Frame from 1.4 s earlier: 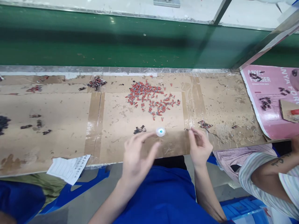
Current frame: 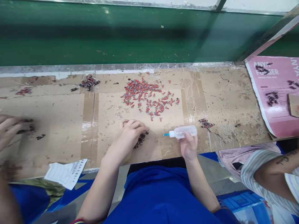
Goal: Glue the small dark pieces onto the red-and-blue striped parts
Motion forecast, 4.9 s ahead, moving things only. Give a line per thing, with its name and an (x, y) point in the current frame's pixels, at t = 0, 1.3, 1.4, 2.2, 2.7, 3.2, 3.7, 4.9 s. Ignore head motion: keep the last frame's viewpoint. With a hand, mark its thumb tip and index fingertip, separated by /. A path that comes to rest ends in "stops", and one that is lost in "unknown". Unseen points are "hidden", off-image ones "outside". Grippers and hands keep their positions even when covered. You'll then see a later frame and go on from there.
clear glue bottle with blue tip: (183, 132) (168, 131) (167, 132) (164, 134) (159, 135) stops
small dark piece: hidden (150, 133) (150, 133) (146, 131) (142, 131) (147, 134) (153, 145) (167, 149)
red-and-blue striped part: hidden hidden hidden hidden (162, 116) (165, 127) (154, 143) (169, 149)
left hand: (142, 129)/(149, 133) (146, 133)/(149, 134) (146, 133)/(150, 134) (142, 131)/(146, 132) (139, 134)/(142, 132) (142, 140)/(145, 136) (148, 152)/(153, 148) (165, 161)/(170, 155)
right hand: (182, 131)/(180, 129) (165, 130)/(164, 132) (164, 131)/(164, 132) (157, 137)/(170, 134) (160, 117)/(162, 117) (164, 128)/(162, 128) (154, 148)/(153, 152) (172, 155)/(164, 157)

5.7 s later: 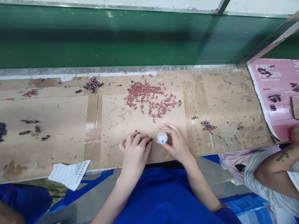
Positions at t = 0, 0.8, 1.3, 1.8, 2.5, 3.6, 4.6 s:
clear glue bottle with blue tip: (162, 138) (176, 135) (174, 134) (173, 135) (170, 135) (164, 127) (164, 127)
small dark piece: (151, 139) (156, 135) (156, 135) (155, 136) (151, 133) (154, 139) (168, 167)
red-and-blue striped part: hidden hidden hidden hidden hidden (165, 121) (170, 166)
left hand: (150, 139)/(152, 141) (153, 135)/(156, 135) (153, 134)/(155, 135) (152, 134)/(155, 136) (146, 134)/(150, 134) (154, 143)/(156, 140) (171, 170)/(171, 164)
right hand: (158, 142)/(158, 132) (170, 133)/(170, 135) (170, 132)/(168, 133) (169, 133)/(168, 135) (164, 137)/(174, 132) (168, 120)/(162, 123) (173, 167)/(168, 162)

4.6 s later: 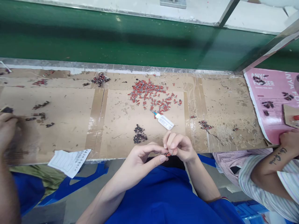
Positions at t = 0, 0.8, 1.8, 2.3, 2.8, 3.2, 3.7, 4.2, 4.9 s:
clear glue bottle with blue tip: (164, 121) (164, 121) (164, 121) (164, 121) (164, 121) (164, 121) (183, 129) (174, 125) (172, 126)
small dark piece: (167, 155) (159, 144) (157, 141) (159, 140) (185, 132) hidden hidden hidden hidden
red-and-blue striped part: (170, 154) (164, 143) (161, 140) (163, 140) (188, 132) hidden hidden hidden hidden
left hand: (170, 157)/(170, 154) (160, 145)/(163, 144) (159, 141)/(162, 140) (161, 141)/(163, 140) (163, 140)/(164, 131) (137, 130)/(146, 129) (152, 128)/(155, 129) (148, 127)/(151, 127) (151, 127)/(151, 123)
right hand: (172, 153)/(168, 152) (166, 143)/(165, 140) (164, 140)/(161, 142) (165, 141)/(162, 143) (188, 133)/(186, 133) (164, 129)/(171, 118) (183, 128)/(180, 126) (171, 123)/(169, 124) (169, 125)/(167, 128)

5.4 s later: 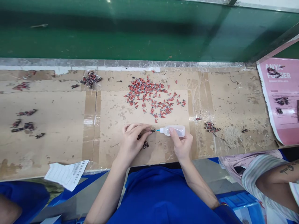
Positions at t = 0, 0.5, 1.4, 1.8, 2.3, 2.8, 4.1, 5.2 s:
clear glue bottle with blue tip: (173, 131) (171, 130) (174, 131) (149, 152) (149, 152) (149, 152) (149, 152) (168, 144)
small dark piece: (152, 131) (152, 130) (153, 130) (135, 129) (136, 130) (144, 134) (154, 138) hidden
red-and-blue striped part: hidden hidden hidden hidden (154, 121) (147, 133) (157, 136) hidden
left hand: (149, 131)/(151, 128) (149, 130)/(150, 129) (150, 130)/(151, 129) (131, 129)/(136, 128) (133, 133)/(136, 130) (144, 135)/(147, 132) (157, 139)/(157, 137) (135, 133)/(143, 134)
right hand: (169, 129)/(167, 130) (167, 129)/(166, 130) (171, 128)/(169, 128) (158, 133)/(157, 127) (154, 123)/(152, 125) (147, 131)/(149, 133) (157, 137)/(157, 135) (161, 149)/(165, 139)

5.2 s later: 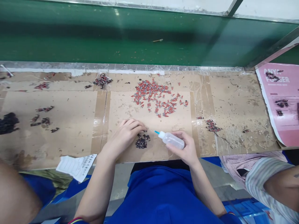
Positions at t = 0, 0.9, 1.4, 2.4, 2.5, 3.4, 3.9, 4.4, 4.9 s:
clear glue bottle with blue tip: (172, 140) (163, 127) (163, 127) (167, 126) (165, 128) (157, 143) stops
small dark piece: hidden (145, 126) (145, 126) (146, 126) (143, 125) (147, 128) (151, 132) (156, 134) (192, 122)
red-and-blue striped part: hidden hidden hidden hidden hidden (154, 124) (153, 130) (158, 133) (195, 122)
left hand: (140, 130)/(148, 132) (142, 126)/(143, 122) (142, 126)/(143, 125) (142, 125)/(143, 124) (140, 125)/(141, 124) (147, 132)/(144, 127) (153, 133)/(149, 128) (160, 135)/(153, 131) (163, 135)/(161, 126)
right hand: (165, 144)/(169, 136) (158, 126)/(159, 127) (158, 125)/(158, 125) (161, 126)/(162, 122) (158, 130)/(160, 122) (155, 123)/(155, 124) (152, 132)/(155, 132) (159, 135)/(161, 133) (197, 123)/(196, 123)

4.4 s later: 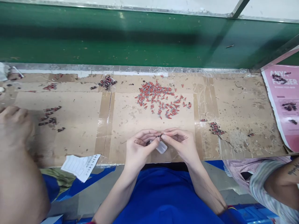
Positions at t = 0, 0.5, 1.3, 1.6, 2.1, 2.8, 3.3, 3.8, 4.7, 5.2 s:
clear glue bottle with blue tip: (161, 146) (161, 146) (170, 131) (178, 130) (168, 127) (162, 128) (164, 128) (163, 128) (163, 130) hidden
small dark piece: (158, 136) (195, 124) hidden hidden hidden hidden hidden hidden hidden hidden
red-and-blue striped part: (161, 135) (197, 124) hidden hidden hidden hidden hidden hidden hidden hidden
red-and-blue striped part: hidden hidden hidden hidden hidden hidden hidden hidden (159, 115) (149, 125)
left hand: (163, 138)/(156, 133) (165, 137)/(164, 129) (142, 136)/(147, 138) (144, 129)/(144, 127) (140, 128)/(146, 130) (143, 129)/(144, 129) (144, 129)/(146, 130) (144, 129)/(146, 130) (138, 129)/(141, 127) (147, 131)/(147, 127)
right hand: (162, 138)/(164, 136) (201, 126)/(199, 125) (167, 136)/(170, 132) (175, 130)/(175, 129) (163, 126)/(163, 126) (157, 128)/(157, 127) (159, 127)/(159, 127) (160, 126)/(159, 127) (158, 119)/(157, 120) (150, 125)/(147, 125)

